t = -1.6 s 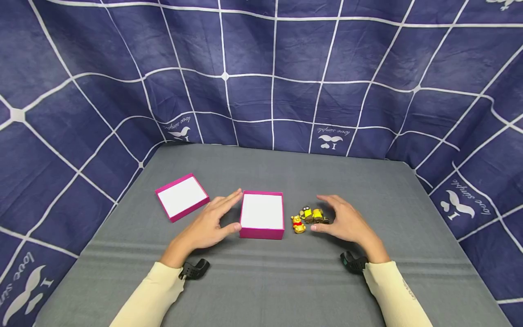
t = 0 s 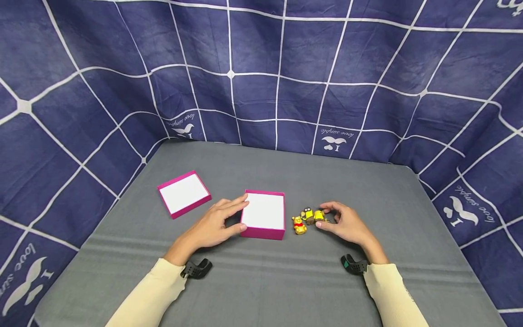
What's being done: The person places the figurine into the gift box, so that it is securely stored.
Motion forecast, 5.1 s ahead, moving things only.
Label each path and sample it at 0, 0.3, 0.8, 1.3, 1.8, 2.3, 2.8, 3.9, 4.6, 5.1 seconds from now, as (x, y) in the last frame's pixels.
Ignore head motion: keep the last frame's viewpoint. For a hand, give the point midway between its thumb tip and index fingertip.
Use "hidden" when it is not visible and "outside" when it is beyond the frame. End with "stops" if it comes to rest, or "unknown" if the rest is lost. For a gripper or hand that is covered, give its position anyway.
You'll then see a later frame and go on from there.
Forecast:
yellow minion figurine with dark round piece: (320, 216) (320, 216) (319, 217) (319, 217) (320, 217) (321, 216) (321, 214) (307, 203) (286, 196) (270, 196)
right hand: (316, 218) (315, 220) (315, 222) (316, 222) (316, 222) (317, 221) (316, 220) (301, 208) (279, 201) (263, 202)

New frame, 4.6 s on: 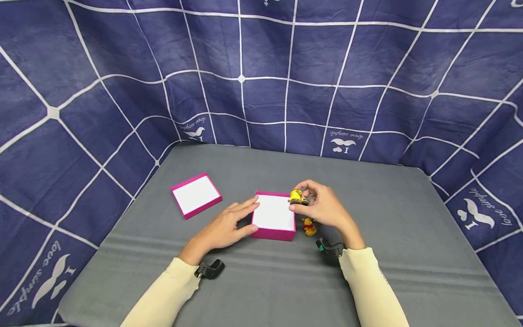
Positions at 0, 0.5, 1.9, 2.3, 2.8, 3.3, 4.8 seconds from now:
yellow minion figurine with dark round piece: (297, 197) (280, 197) (270, 201) (266, 203) (265, 206) stops
right hand: (290, 202) (273, 203) (262, 206) (258, 209) stops

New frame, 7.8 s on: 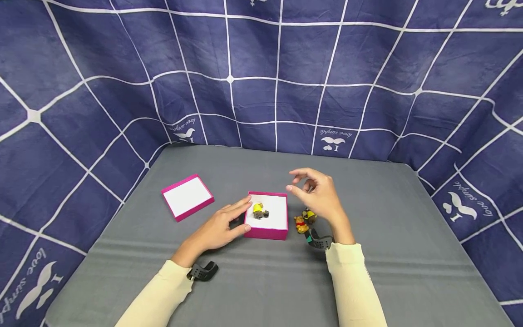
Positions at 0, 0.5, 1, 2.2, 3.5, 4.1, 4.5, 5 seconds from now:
right hand: (287, 183) (308, 179) (317, 185) (311, 203) (308, 215) (307, 219) stops

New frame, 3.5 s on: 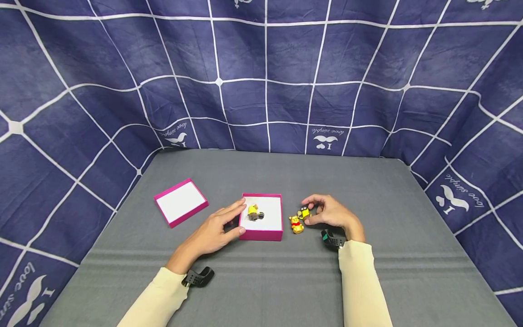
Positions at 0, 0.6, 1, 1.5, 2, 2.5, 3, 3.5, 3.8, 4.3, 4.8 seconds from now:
yellow minion figurine with goggles: (305, 213) (305, 213) (305, 214) (305, 213) (305, 211) (307, 206) (308, 203) (308, 201) (310, 197) stops
right hand: (303, 215) (302, 218) (303, 220) (304, 219) (304, 217) (304, 212) (305, 209) (305, 206) (307, 203) stops

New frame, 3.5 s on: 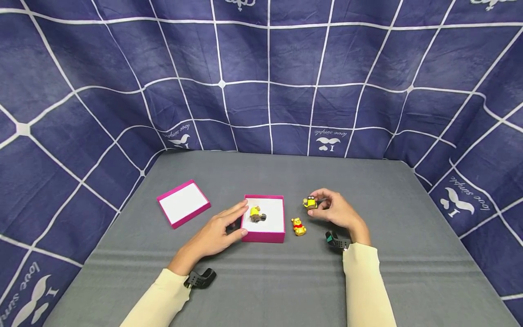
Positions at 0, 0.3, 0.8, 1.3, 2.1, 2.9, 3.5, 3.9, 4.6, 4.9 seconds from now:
yellow minion figurine with goggles: (311, 203) (312, 199) (312, 197) (311, 196) (307, 197) (297, 193) (288, 196) (284, 197) (277, 202) (274, 203)
right hand: (308, 208) (309, 204) (310, 202) (309, 201) (306, 201) (295, 199) (285, 201) (280, 202) (273, 206) (270, 208)

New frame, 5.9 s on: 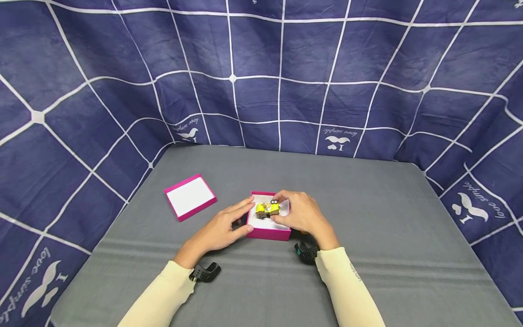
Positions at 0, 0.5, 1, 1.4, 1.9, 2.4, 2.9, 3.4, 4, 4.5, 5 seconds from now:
right hand: (270, 211) (270, 211) (272, 212) (271, 213) (269, 216) (270, 216) (269, 215) (268, 212) (267, 211) (267, 205) (273, 198)

